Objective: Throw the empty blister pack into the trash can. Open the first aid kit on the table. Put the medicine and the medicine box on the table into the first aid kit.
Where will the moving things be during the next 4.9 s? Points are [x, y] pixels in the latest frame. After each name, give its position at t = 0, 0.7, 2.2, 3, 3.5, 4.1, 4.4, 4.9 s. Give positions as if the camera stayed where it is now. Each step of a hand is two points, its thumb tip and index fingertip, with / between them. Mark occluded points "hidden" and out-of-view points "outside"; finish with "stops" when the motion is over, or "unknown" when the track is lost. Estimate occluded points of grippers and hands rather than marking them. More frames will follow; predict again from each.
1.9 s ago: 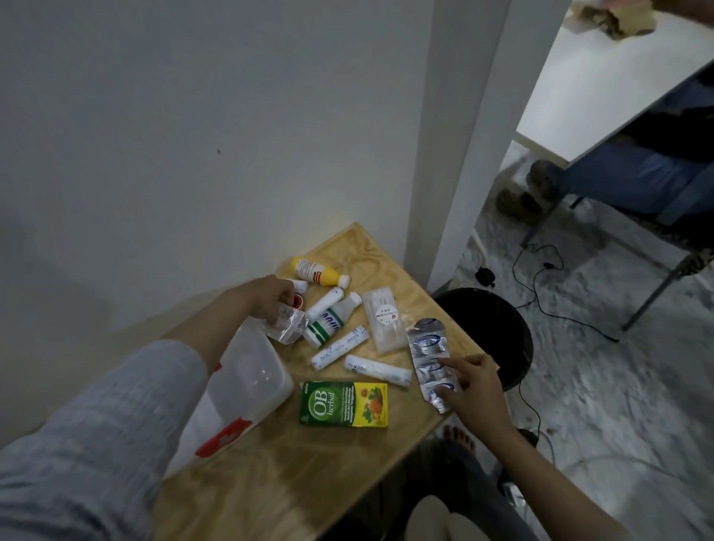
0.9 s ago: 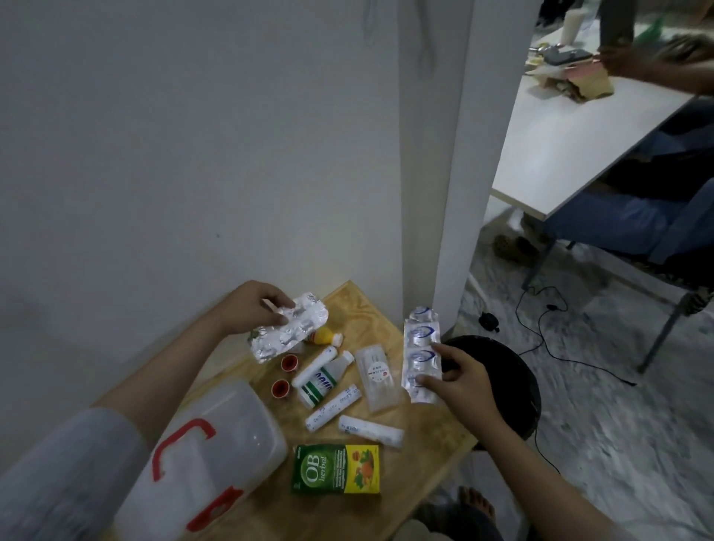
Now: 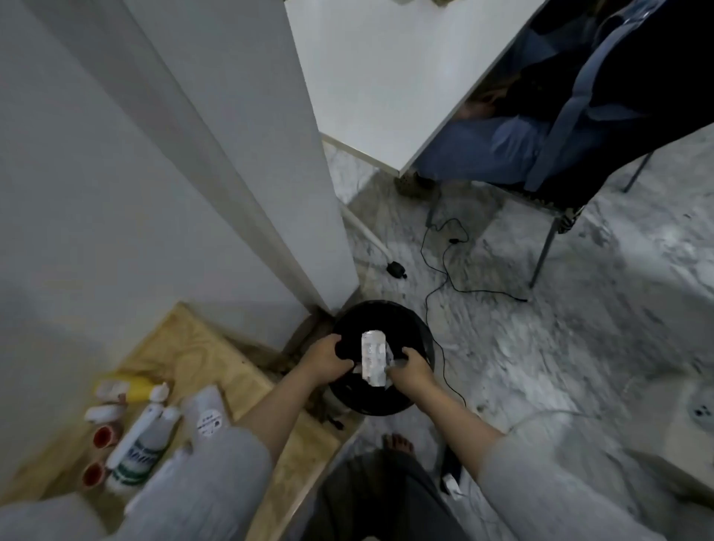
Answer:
left hand: [353, 360]/[343, 341] [198, 450]/[182, 420] outside outside outside outside outside outside
right hand: [387, 364]/[401, 353] [257, 427]/[251, 402] outside outside outside outside outside outside

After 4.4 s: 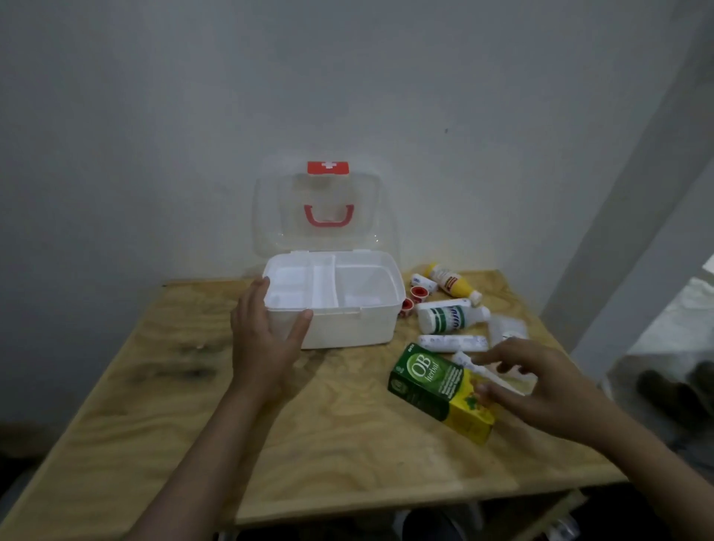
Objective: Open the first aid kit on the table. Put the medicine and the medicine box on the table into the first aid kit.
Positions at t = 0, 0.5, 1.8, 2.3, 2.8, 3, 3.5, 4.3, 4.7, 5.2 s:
green and yellow OB Herbal box: [442, 392] [457, 353] [345, 291] stops
clear plastic case with round label: [508, 331] [508, 331] [508, 331] [508, 331] [512, 340] [521, 343] [475, 259] [348, 283] [346, 284] [343, 286]
right hand: [480, 389]/[472, 368] [495, 386]/[488, 352] [350, 302]/[351, 289] [445, 273]/[448, 258] [498, 359]/[509, 352] [507, 361]/[521, 349] [486, 276]/[488, 261] [361, 291]/[350, 275] [349, 289]/[350, 278] [405, 263]/[398, 251]

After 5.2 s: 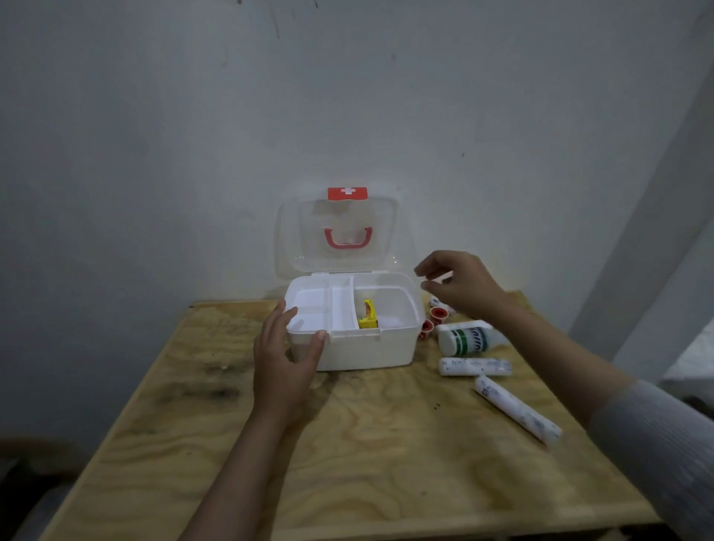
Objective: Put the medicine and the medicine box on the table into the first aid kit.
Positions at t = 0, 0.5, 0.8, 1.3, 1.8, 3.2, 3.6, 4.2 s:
white bottle with green label: [469, 340] [473, 337] [475, 335] [460, 287] [378, 308] [367, 312] stops
pair of long white gauze rolls: [496, 388] [496, 388] [496, 388] [496, 388] [496, 388] [473, 381] [464, 375] [439, 277]
right hand: [424, 284]/[418, 273] [508, 349]/[497, 330] [505, 351]/[498, 331] [491, 287]/[491, 269] [391, 300]/[389, 281] [492, 410]/[486, 395] [481, 395]/[474, 379] [456, 287]/[450, 276]

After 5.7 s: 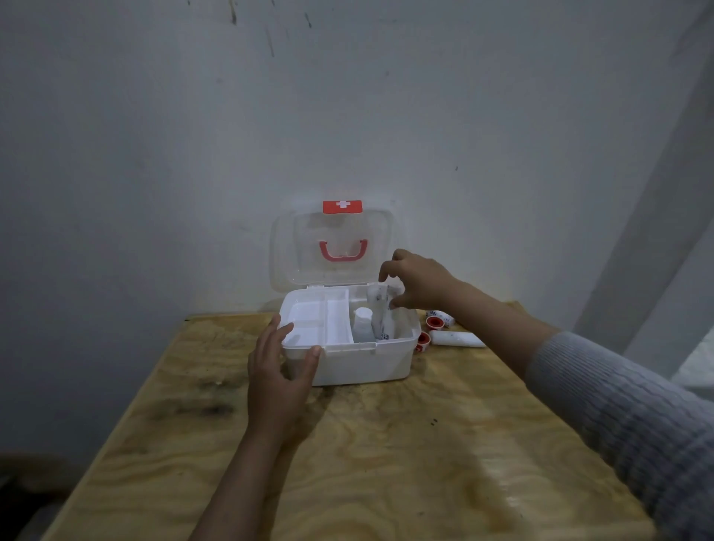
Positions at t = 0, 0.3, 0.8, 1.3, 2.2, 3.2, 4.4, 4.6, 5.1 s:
white gauze roll: [457, 338] [457, 338] [458, 339] [467, 332] [337, 316] [333, 323] stops
yellow bottle with white cap: [468, 318] [468, 318] [468, 318] [468, 318] [468, 318] [468, 318] [422, 298] [401, 313] [391, 324]
right hand: [390, 307]/[382, 279] [406, 292]/[407, 277] [478, 348]/[475, 335] [490, 340]/[489, 334] [357, 277]/[348, 279] [475, 306]/[470, 300] [451, 295]/[452, 278] [420, 299]/[418, 283] [410, 299]/[407, 295]

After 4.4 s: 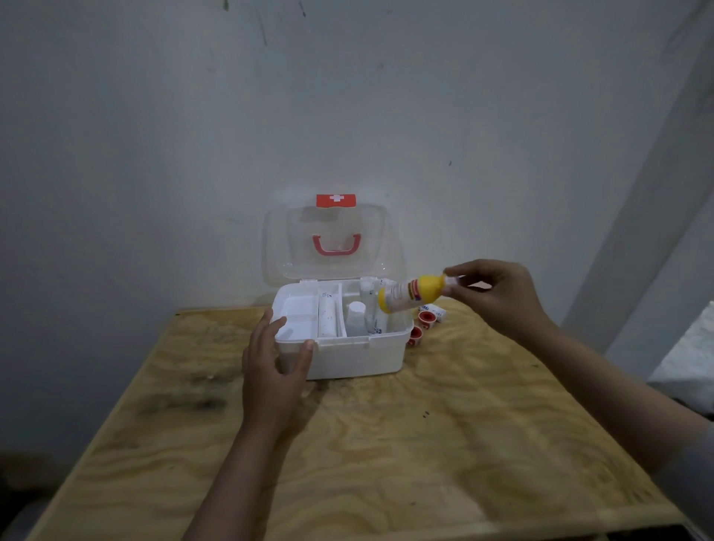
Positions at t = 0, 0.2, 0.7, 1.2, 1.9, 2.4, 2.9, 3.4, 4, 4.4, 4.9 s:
yellow bottle with white cap: [415, 292] [394, 308] [383, 320] stops
pair of red and white tape rolls: [421, 326] [421, 326] [421, 326] [421, 328] [425, 339] [436, 310] [310, 294] [287, 302] stops
short white gauze roll: [435, 311] [435, 311] [435, 311] [435, 311] [435, 311] [435, 311] [435, 311] [435, 311] [435, 311] [431, 308] [358, 273]
left hand: [308, 343]/[288, 317] [309, 342]/[289, 317] [309, 342]/[288, 315] [310, 341]/[288, 316] [310, 343]/[287, 317] [310, 342]/[289, 317] [303, 332]/[275, 304] stops
right hand: [444, 290]/[445, 273] [413, 293]/[411, 277] [403, 293]/[401, 290] [428, 329]/[422, 319] [423, 354]/[425, 343] [434, 320]/[436, 311] [306, 304]/[307, 293] [289, 308]/[289, 299] [431, 295]/[431, 290] [436, 310]/[436, 315] [368, 279]/[364, 268]

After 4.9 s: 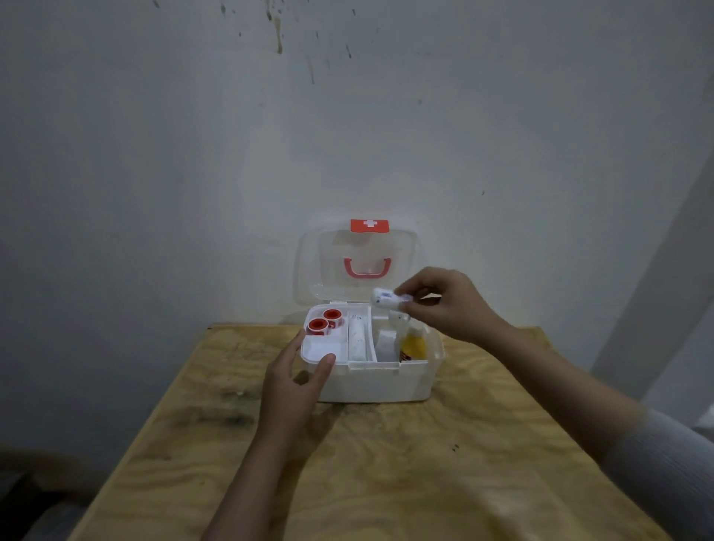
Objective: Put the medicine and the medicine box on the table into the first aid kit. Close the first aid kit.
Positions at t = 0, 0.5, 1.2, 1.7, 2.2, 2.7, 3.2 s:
first aid kit's clear lid with red handle: [364, 263] [364, 263] [362, 265] [370, 297] [371, 333] [370, 331] [370, 319]
short white gauze roll: [393, 299] [324, 349] stops
left hand: [331, 355]/[307, 328] [332, 355]/[310, 325] [331, 356]/[307, 329] [332, 357]/[292, 324] [339, 362]/[317, 326] [334, 363]/[315, 333] [338, 345]/[322, 318]
right hand: [401, 304]/[397, 294] [334, 337]/[327, 326] [366, 237]/[370, 220] [378, 307]/[382, 286] [374, 384]/[379, 341] [373, 369]/[379, 333] [374, 352]/[380, 320]

